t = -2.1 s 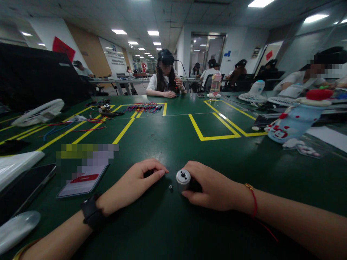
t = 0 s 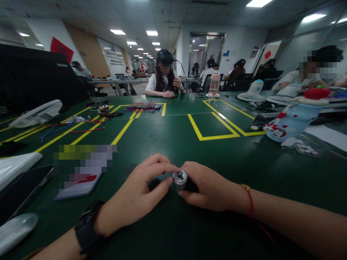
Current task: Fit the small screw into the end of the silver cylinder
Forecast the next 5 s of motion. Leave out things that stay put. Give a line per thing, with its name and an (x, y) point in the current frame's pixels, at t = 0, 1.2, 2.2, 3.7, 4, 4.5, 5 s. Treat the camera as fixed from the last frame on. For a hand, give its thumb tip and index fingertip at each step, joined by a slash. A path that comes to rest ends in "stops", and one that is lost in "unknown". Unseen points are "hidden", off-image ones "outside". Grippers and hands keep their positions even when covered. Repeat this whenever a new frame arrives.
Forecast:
small metal screw: (179, 173) (181, 175) (181, 175) (180, 174) (174, 172) (171, 187) (169, 187)
left hand: (172, 177)/(182, 173) (160, 171)/(165, 175) (158, 173)/(161, 179) (177, 174)/(184, 176) (170, 170)/(175, 173) (169, 186)/(171, 188) (160, 163)/(161, 170)

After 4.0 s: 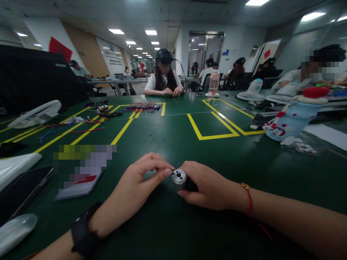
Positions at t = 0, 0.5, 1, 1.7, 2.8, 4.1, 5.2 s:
small metal screw: (173, 171) (170, 186) (168, 187) (168, 187) (173, 172) (180, 175) (178, 174)
left hand: (169, 170)/(175, 172) (168, 185)/(171, 187) (160, 162)/(160, 170) (157, 170)/(163, 171) (171, 174)/(175, 173) (160, 165)/(166, 165) (175, 173)/(181, 172)

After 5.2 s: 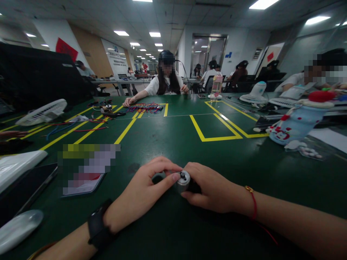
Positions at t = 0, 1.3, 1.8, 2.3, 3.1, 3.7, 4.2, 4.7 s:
small metal screw: (182, 175) (172, 188) (171, 189) (171, 189) (171, 189) (182, 171) (183, 175) (183, 175)
left hand: (179, 174)/(185, 173) (171, 187)/(174, 190) (161, 159)/(162, 165) (162, 161)/(158, 173) (171, 192)/(172, 187) (178, 171)/(184, 172) (177, 175)/(186, 177) (166, 169)/(173, 170)

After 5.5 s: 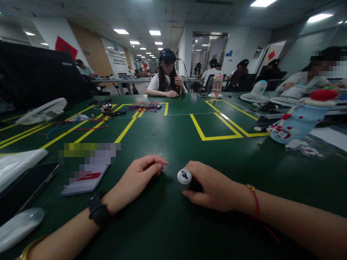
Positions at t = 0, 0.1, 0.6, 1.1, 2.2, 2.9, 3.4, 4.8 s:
small metal screw: (184, 174) (184, 174) (184, 174) (183, 173) (174, 185) (173, 187) (173, 187) (181, 168)
left hand: (162, 164)/(168, 164) (163, 164)/(168, 165) (165, 167)/(172, 170) (179, 172)/(186, 174) (174, 185)/(177, 188) (163, 161)/(165, 162) (159, 168)/(166, 169) (176, 170)/(182, 168)

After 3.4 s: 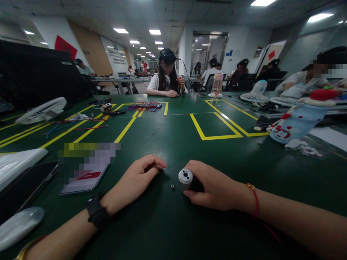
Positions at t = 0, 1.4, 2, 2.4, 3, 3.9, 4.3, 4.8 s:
small metal screw: (172, 186) (180, 168) (183, 173) (184, 173) (184, 173) (185, 173) (182, 168) (173, 183)
left hand: (159, 167)/(166, 169) (176, 169)/(182, 167) (173, 176)/(186, 174) (165, 167)/(172, 170) (163, 164)/(169, 164) (183, 172)/(190, 173) (180, 167)/(184, 170) (173, 183)/(178, 185)

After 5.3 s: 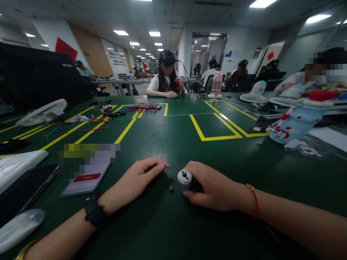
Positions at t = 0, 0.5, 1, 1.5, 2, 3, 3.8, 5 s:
small metal screw: (171, 188) (171, 188) (171, 188) (177, 170) (184, 172) (184, 175) (184, 175) (172, 177)
left hand: (165, 165)/(171, 168) (161, 160)/(165, 165) (169, 189)/(174, 183) (173, 171)/(177, 170) (179, 172)/(186, 173) (174, 170)/(183, 170) (166, 163)/(168, 169) (171, 174)/(174, 178)

